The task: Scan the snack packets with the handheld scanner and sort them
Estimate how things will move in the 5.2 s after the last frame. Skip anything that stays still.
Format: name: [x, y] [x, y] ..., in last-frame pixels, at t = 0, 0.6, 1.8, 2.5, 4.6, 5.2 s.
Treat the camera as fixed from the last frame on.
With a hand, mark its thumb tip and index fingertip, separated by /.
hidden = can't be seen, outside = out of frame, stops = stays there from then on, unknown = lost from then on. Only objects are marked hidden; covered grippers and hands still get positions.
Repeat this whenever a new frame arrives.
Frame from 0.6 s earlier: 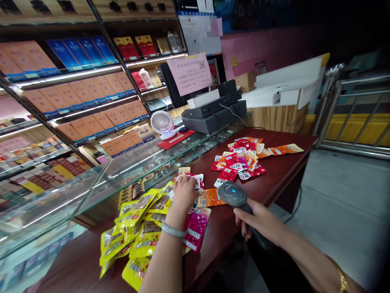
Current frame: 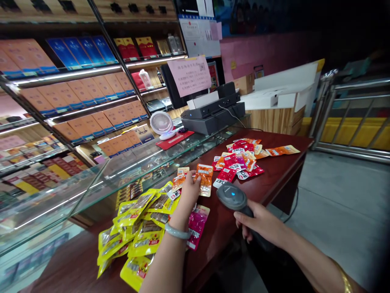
handheld barcode scanner: [237, 203] [234, 204] [232, 205] [234, 205] [231, 195] [237, 211]
orange snack packet: [205, 179] [212, 178] [210, 174] [218, 154] stops
magenta snack packet: [197, 225] [197, 225] [197, 225] [197, 225] [197, 225] [204, 214]
left hand: [200, 177]/[198, 174] [208, 176]/[202, 171] [199, 177]/[201, 177] [215, 186]/[213, 172] [187, 226]/[179, 217] [206, 230]/[191, 225]
right hand: [232, 212]/[235, 213] [230, 214]/[233, 216] [228, 216]/[229, 214] [231, 215]/[231, 214] [228, 205]/[231, 209] [236, 225]/[240, 226]

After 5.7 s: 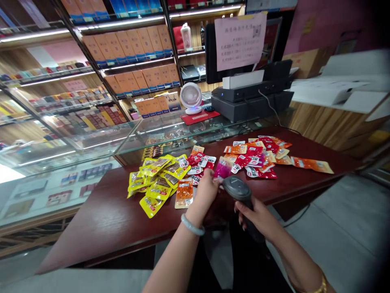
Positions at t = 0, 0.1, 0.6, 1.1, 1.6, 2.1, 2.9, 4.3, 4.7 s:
handheld barcode scanner: [241, 195] [244, 194] [232, 202] [228, 208] [244, 196] [243, 193] [241, 177] [249, 170] [245, 173]
magenta snack packet: [224, 168] [233, 163] [229, 153] stops
orange snack packet: [185, 193] [185, 193] [185, 194] [200, 184] [232, 158] [240, 156] [240, 156] hidden hidden
red and white snack packet: hidden hidden hidden hidden hidden [199, 159] [221, 161] [236, 153] [236, 153]
left hand: [219, 180]/[215, 173] [225, 176]/[223, 166] [186, 201]/[175, 200] [191, 185]/[191, 188] [222, 158]/[223, 159] [196, 157]/[193, 155] [214, 167]/[212, 159] [209, 162]/[202, 157] [204, 170]/[197, 155]
right hand: [235, 202]/[237, 206] [238, 201]/[240, 205] [226, 210]/[229, 210] [224, 220]/[226, 218] [239, 203]/[240, 206] [238, 200]/[239, 204] [236, 182]/[236, 184] [243, 174]/[245, 176] [239, 177]/[241, 177]

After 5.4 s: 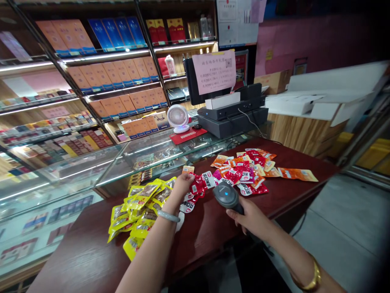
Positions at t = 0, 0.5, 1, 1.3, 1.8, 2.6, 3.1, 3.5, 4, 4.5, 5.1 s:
handheld barcode scanner: [230, 201] [227, 196] [239, 190] [234, 192] [230, 193] [236, 191] [235, 181] [242, 178] [242, 184] [232, 183] [228, 181]
red and white snack packet: [204, 182] [225, 173] [242, 170] [242, 170] [242, 170] [242, 170] [242, 170] hidden hidden hidden hidden
red and white snack packet: hidden hidden [201, 184] [205, 179] [210, 171] [228, 171] hidden hidden hidden hidden hidden
orange snack packet: [188, 170] [188, 170] [188, 170] [188, 170] [188, 170] [188, 170] [212, 164] [225, 161] [237, 163] stops
red and white snack packet: hidden hidden hidden hidden hidden [190, 182] [190, 182] [190, 182] [195, 180] [205, 174] [200, 179]
left hand: [194, 178]/[193, 181] [213, 171]/[212, 174] [203, 183]/[194, 178] [206, 181]/[199, 178] [210, 169]/[203, 170] [186, 174]/[180, 174] [206, 165]/[203, 164] [223, 166]/[220, 166] [198, 181]/[191, 176] [202, 172]/[201, 169] [198, 174]/[197, 173]
right hand: [226, 209]/[227, 205] [225, 203]/[226, 201] [234, 196]/[236, 197] [230, 198]/[232, 196] [227, 200]/[229, 200] [233, 199]/[235, 196] [232, 187]/[234, 188] [238, 183]/[240, 186] [238, 190]/[240, 192] [229, 190]/[232, 190] [224, 187]/[225, 186]

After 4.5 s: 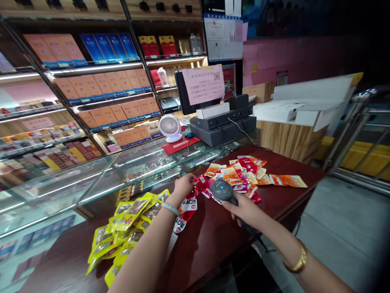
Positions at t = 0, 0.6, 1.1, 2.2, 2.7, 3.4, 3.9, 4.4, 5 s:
handheld barcode scanner: [225, 195] [221, 192] [230, 187] [233, 206] [228, 207] [238, 201] [230, 206] [220, 198] [232, 199]
red and white snack packet: [198, 185] [193, 191] [209, 184] [221, 182] [221, 182] hidden hidden hidden hidden
red and white snack packet: [188, 205] [188, 205] [188, 205] [191, 228] [208, 191] [217, 179] [219, 184] hidden hidden
orange snack packet: hidden hidden hidden hidden [188, 211] [186, 207] [185, 205] [199, 196] [229, 174]
left hand: [196, 183]/[195, 180] [191, 186]/[190, 184] [212, 178]/[211, 177] [193, 229]/[196, 215] [210, 178]/[204, 182] [213, 175]/[209, 173] [185, 205]/[182, 198] [199, 187]/[201, 190] [221, 170]/[220, 169]
right hand: [222, 202]/[225, 202] [217, 200]/[219, 198] [226, 193]/[229, 195] [230, 216]/[232, 213] [227, 220]/[228, 215] [235, 210]/[236, 207] [227, 217]/[230, 213] [218, 208]/[219, 204] [230, 209]/[230, 204]

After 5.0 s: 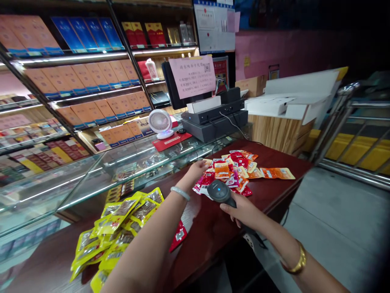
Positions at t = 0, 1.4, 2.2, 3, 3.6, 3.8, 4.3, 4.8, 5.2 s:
handheld barcode scanner: [222, 195] [220, 211] [226, 211] [177, 220] [178, 171] [180, 171] [182, 176] [187, 195] [170, 204]
red and white snack packet: [179, 235] [193, 186] [206, 192] [196, 198] hidden hidden hidden hidden hidden
yellow snack packet: hidden hidden hidden [85, 241] [126, 197] [137, 193] [145, 195] [155, 208] [150, 211]
left hand: [212, 166]/[211, 165] [193, 182]/[185, 183] [203, 196]/[201, 191] [126, 221]/[113, 217] [154, 186]/[151, 186] [157, 191]/[154, 188] [158, 190]/[154, 189] [175, 195]/[172, 181] [132, 204]/[126, 202]
right hand: [220, 205]/[221, 200] [218, 223]/[219, 218] [224, 223]/[226, 221] [174, 238]/[178, 223] [165, 174]/[176, 178] [175, 175]/[182, 177] [176, 181]/[185, 186] [182, 198]/[187, 204] [163, 210]/[171, 212]

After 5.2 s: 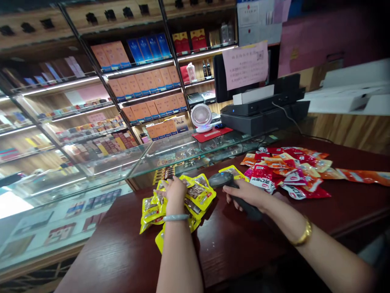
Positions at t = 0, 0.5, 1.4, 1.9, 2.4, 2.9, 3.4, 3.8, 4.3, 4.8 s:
handheld barcode scanner: [227, 183] [228, 167] [231, 171] [229, 175] [229, 174] [230, 172] stops
yellow snack packet: [180, 184] [186, 179] [222, 181] [224, 187] [224, 187] [224, 187] hidden hidden hidden hidden
yellow snack packet: hidden hidden [181, 186] [197, 188] [193, 183] [209, 176] [224, 185] stops
yellow snack packet: hidden hidden hidden hidden hidden hidden hidden [202, 184] [203, 177] [208, 172]
left hand: [182, 181]/[176, 179] [183, 172]/[179, 177] [207, 171]/[205, 166] [194, 184]/[190, 184] [180, 172]/[179, 176] [198, 170]/[198, 173] [205, 170]/[203, 167] [200, 185]/[195, 178] [202, 175]/[197, 175] [200, 175]/[202, 166]
right hand: [222, 186]/[227, 193] [227, 169]/[228, 176] [227, 175]/[232, 179] [225, 179]/[230, 182] [226, 179]/[230, 182] [228, 177]/[232, 182] stops

